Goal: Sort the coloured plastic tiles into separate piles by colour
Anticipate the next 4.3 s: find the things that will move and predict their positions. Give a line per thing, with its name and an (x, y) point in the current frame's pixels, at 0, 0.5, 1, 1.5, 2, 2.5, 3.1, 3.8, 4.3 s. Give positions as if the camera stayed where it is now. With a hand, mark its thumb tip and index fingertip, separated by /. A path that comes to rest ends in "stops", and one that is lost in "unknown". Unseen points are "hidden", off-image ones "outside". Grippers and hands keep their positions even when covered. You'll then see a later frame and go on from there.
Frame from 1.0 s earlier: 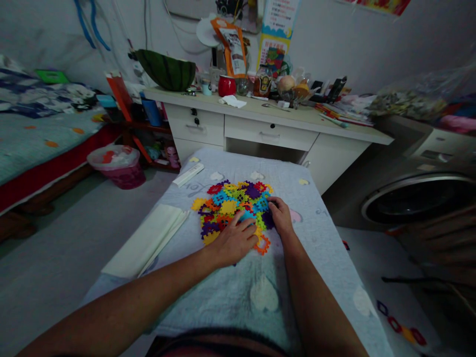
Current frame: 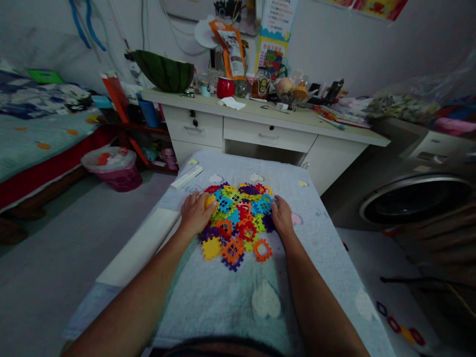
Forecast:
yellow square frame tile: (269, 191) (269, 191) (268, 194) (267, 197) (290, 179) (289, 184) (289, 179) stops
red square frame tile: (260, 188) (260, 188) (260, 188) (260, 188) (260, 188) (260, 188) (260, 188) (265, 192) (292, 191)
left hand: (214, 202)/(210, 195) (217, 203)/(217, 198) stops
right hand: (273, 203)/(272, 197) (268, 195)/(264, 195) (259, 192)/(257, 187) (271, 193)/(269, 190) (296, 184)/(293, 182) (292, 192)/(289, 189) (286, 189)/(289, 183) (270, 200)/(270, 198) (298, 195)/(297, 194)

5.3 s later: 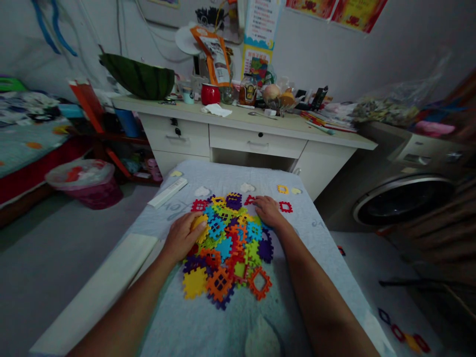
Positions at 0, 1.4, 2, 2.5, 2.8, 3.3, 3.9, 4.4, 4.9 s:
red triangle tile: (250, 200) hidden (294, 207) stops
blue square frame tile: (266, 223) (266, 223) (275, 221) (294, 229) stops
lime green solid square tile: hidden (255, 221) (255, 221) (255, 221) (255, 221) (257, 220) (269, 215) (293, 221) (301, 253)
right hand: (257, 209)/(252, 204) (282, 212)/(284, 210) (279, 220)/(273, 217) (299, 227)/(294, 225) (297, 225)/(291, 222) (264, 227)/(255, 217) (274, 214)/(271, 212) (300, 221)/(300, 221) (308, 262)/(305, 254)

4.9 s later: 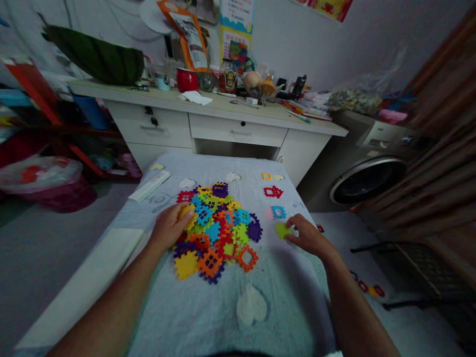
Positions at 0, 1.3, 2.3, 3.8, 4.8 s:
blue square frame tile: (278, 212) (278, 212) (275, 209) hidden (263, 202)
purple solid square tile: (254, 230) (254, 230) (254, 230) (241, 176) (231, 172)
right hand: (288, 236)/(287, 230) (280, 228)/(283, 222) (275, 212)/(278, 207) (244, 179)/(246, 173) (223, 194)/(221, 193)

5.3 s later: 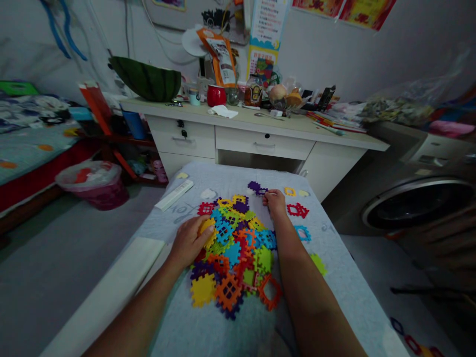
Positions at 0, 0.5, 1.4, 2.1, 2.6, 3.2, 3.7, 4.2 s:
small yellow tile: (239, 198) (239, 198) (244, 198) (285, 190) (295, 192) stops
right hand: (265, 192)/(269, 192) (261, 198)/(256, 192) (250, 198)/(246, 198) (292, 191)/(289, 187) (295, 203)/(295, 192) (284, 199)/(282, 189) (254, 207)/(250, 200) (254, 202)/(255, 200)

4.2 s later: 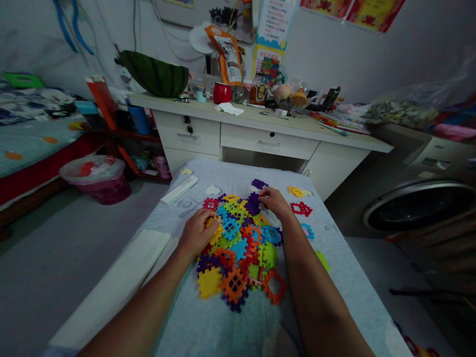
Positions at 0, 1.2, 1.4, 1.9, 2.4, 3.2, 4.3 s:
purple square tile: (254, 201) (254, 182) stops
dark purple tile: hidden (254, 205) (254, 205) (253, 204) (256, 197) (263, 188) (259, 185)
right hand: (259, 199)/(260, 197) (260, 189)/(253, 181) (261, 192)/(255, 187) (256, 211)/(253, 201) (257, 204)/(260, 197) (268, 193)/(266, 189) (250, 201)/(243, 193)

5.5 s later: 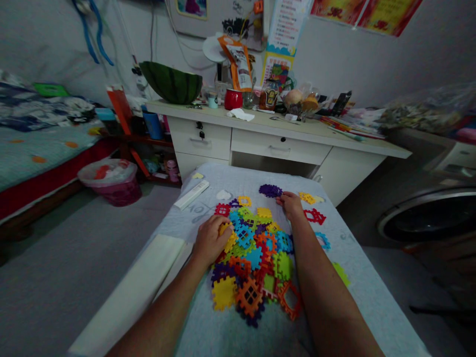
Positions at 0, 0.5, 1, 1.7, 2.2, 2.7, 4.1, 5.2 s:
yellow open square tile: (245, 201) (245, 201) (244, 204) (243, 209) (240, 204) (266, 186) (307, 197) hidden
yellow solid tile: (264, 213) (264, 213) (264, 213) (264, 213) (264, 213) (264, 213) (264, 213) (296, 196)
left hand: (231, 226)/(231, 225) (231, 226)/(231, 225) (230, 227)/(225, 211) (232, 229)/(229, 212) (233, 232)/(232, 215) (233, 231)/(230, 213) (233, 230)/(232, 219) (233, 230)/(233, 219)
right hand: (279, 196)/(282, 193) (256, 201)/(254, 194) (245, 214)/(239, 210) (245, 216)/(244, 211) (244, 202)/(246, 204) (270, 184)/(272, 180) (285, 214)/(282, 212) (297, 200)/(301, 196)

